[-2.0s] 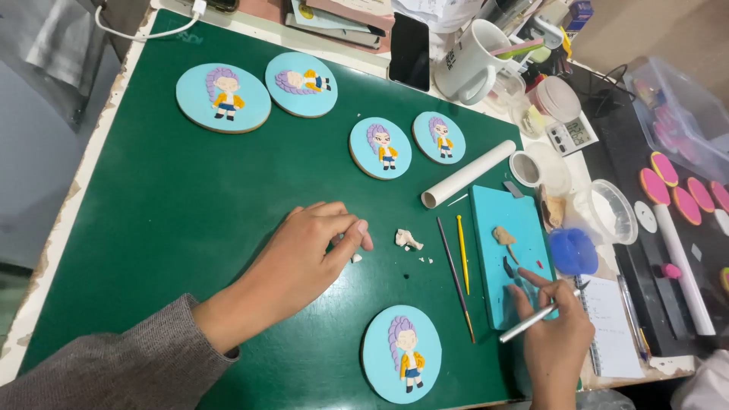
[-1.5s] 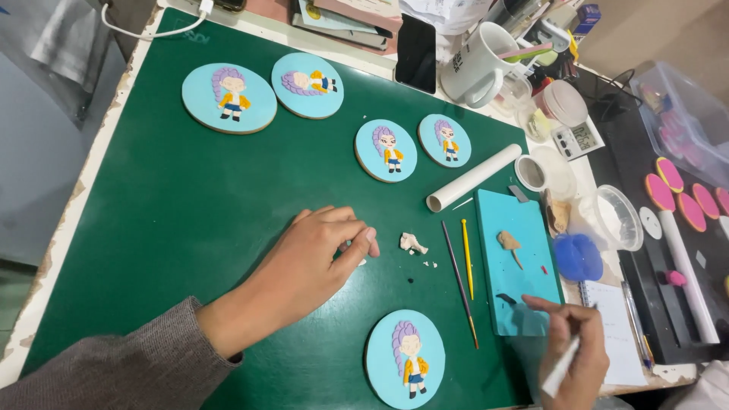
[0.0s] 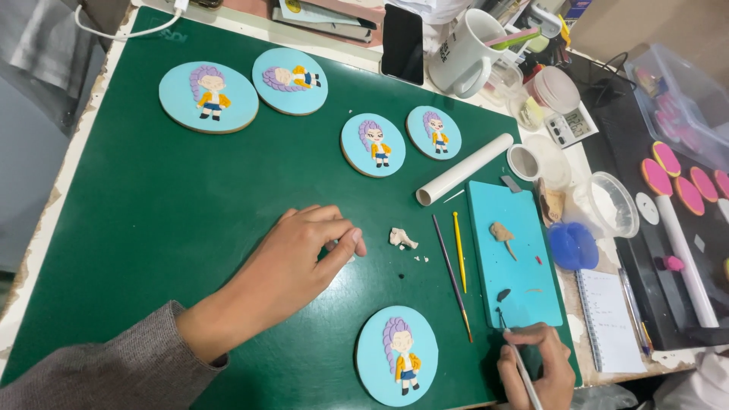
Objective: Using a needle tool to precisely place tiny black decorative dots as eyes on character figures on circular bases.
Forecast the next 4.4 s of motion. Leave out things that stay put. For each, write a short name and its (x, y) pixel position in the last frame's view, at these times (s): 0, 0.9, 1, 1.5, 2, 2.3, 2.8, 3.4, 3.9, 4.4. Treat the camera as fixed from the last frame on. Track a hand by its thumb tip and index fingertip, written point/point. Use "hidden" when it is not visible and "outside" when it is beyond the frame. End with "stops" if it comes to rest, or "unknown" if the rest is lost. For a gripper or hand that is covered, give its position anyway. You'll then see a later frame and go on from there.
silver craft knife: (522, 370) (543, 367) (540, 368) (535, 374) (539, 358) (560, 356) (548, 351) (539, 367) (532, 362) (537, 366)
tiny black fondant piece: (498, 310) (509, 301) (505, 303) (513, 310) (517, 312) (517, 312) (516, 311) hidden hidden hidden
right hand: (505, 345)/(504, 342) (524, 332)/(525, 325) (522, 333)/(522, 328) (519, 344)/(521, 338) (526, 333)/(532, 323) (532, 314)/(542, 326) (526, 326)/(536, 331) (518, 349)/(516, 329) (510, 336)/(510, 346) (525, 337)/(510, 316)

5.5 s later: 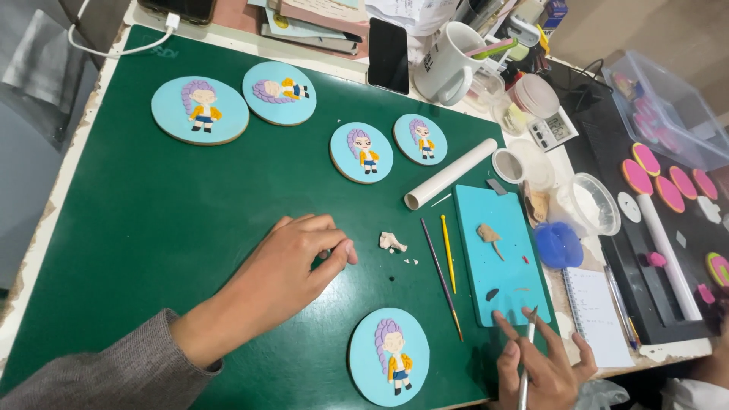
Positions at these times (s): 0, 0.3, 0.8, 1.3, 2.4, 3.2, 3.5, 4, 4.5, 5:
silver craft knife: (526, 364) (526, 365) (531, 362) (524, 362) (536, 362) (515, 361) (514, 361) (525, 345) (517, 358) (513, 356)
right hand: (517, 330)/(493, 331) (513, 332)/(493, 330) (509, 329)/(510, 302) (503, 338)/(485, 339) (521, 330)/(508, 310) (491, 336)/(497, 361) (492, 338)/(488, 339) (495, 314)/(515, 344) (497, 329)/(482, 323) (487, 328)/(482, 338)

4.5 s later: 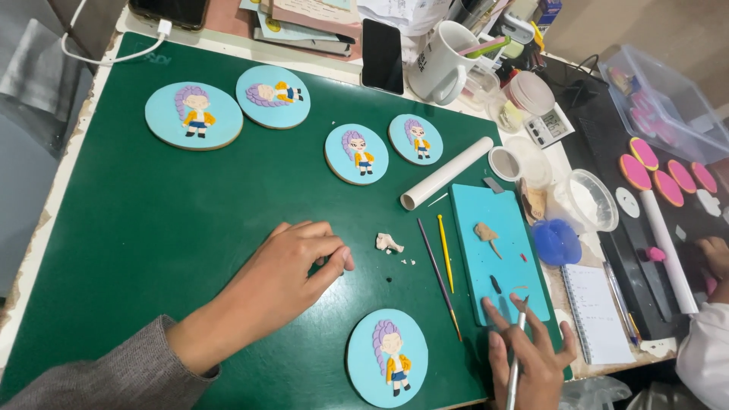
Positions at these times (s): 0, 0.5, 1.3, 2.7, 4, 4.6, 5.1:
silver craft knife: (516, 356) (512, 354) (527, 341) (511, 353) (506, 350) (519, 358) (516, 356)
right hand: (495, 328)/(481, 322) (486, 327)/(482, 337) (501, 314)/(519, 343) (488, 325)/(489, 340) (481, 323)/(486, 340) (501, 321)/(489, 319) (496, 326)/(490, 311)

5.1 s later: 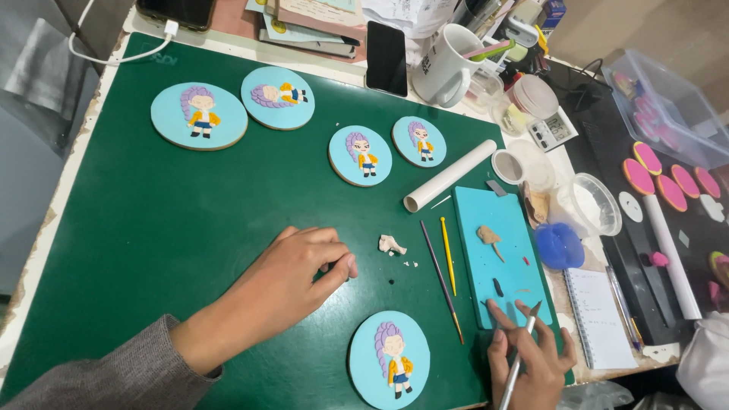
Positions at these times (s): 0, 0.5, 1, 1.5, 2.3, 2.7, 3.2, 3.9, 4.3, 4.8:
silver craft knife: (518, 359) (517, 358) (519, 361) (515, 357) (511, 354) (511, 354) (521, 356) (513, 349) (516, 351) (508, 346)
right hand: (498, 329)/(492, 314) (496, 325)/(492, 342) (501, 330)/(487, 341) (494, 327)/(493, 344) (487, 330)/(487, 341) (485, 329)/(488, 343) (496, 326)/(498, 341) (485, 326)/(491, 340) (491, 324)/(485, 331) (480, 327)/(488, 340)

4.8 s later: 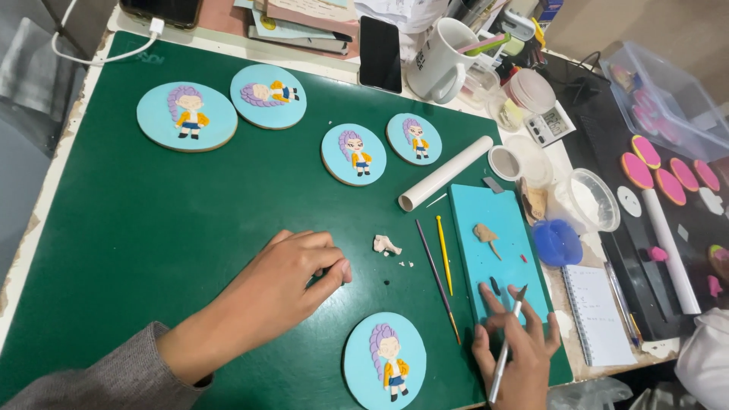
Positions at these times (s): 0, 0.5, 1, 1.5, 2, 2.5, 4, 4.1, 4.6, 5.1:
silver craft knife: (506, 345) (528, 352) (514, 364) (511, 362) (519, 365) (538, 366) (519, 364) stops
right hand: (477, 326)/(486, 338) (530, 343)/(537, 314) (499, 335)/(499, 327) (500, 339)/(494, 336) (509, 341)/(501, 336) (539, 326)/(508, 315) (501, 331)/(495, 346) (509, 334)/(493, 355) (509, 334)/(490, 350) (508, 330)/(495, 346)

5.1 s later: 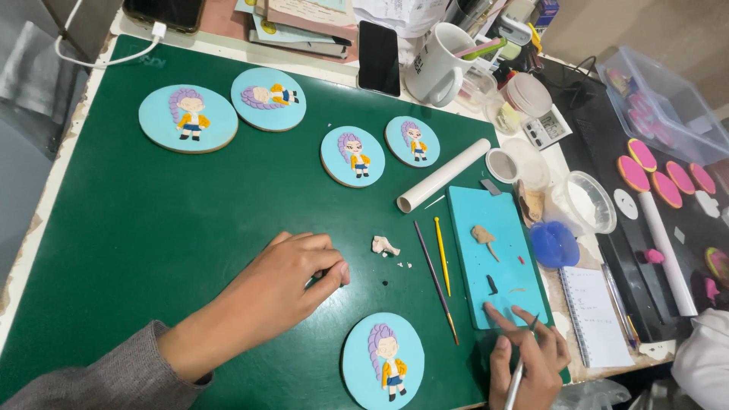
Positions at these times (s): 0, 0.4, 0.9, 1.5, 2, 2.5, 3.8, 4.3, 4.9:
left hand: (343, 269)/(338, 294) (342, 269)/(335, 295) (342, 270)/(336, 295) (342, 269)/(340, 294) (342, 269)/(337, 296) (342, 270)/(341, 293) (341, 268)/(336, 295) (341, 269)/(336, 295) (358, 308)/(360, 293)
right hand: (505, 330)/(493, 346) (504, 331)/(488, 340) (502, 332)/(488, 344) (502, 333)/(490, 348) (502, 328)/(495, 349) (499, 329)/(494, 348) (499, 336)/(488, 355) (491, 326)/(490, 342) (493, 339)/(480, 335)

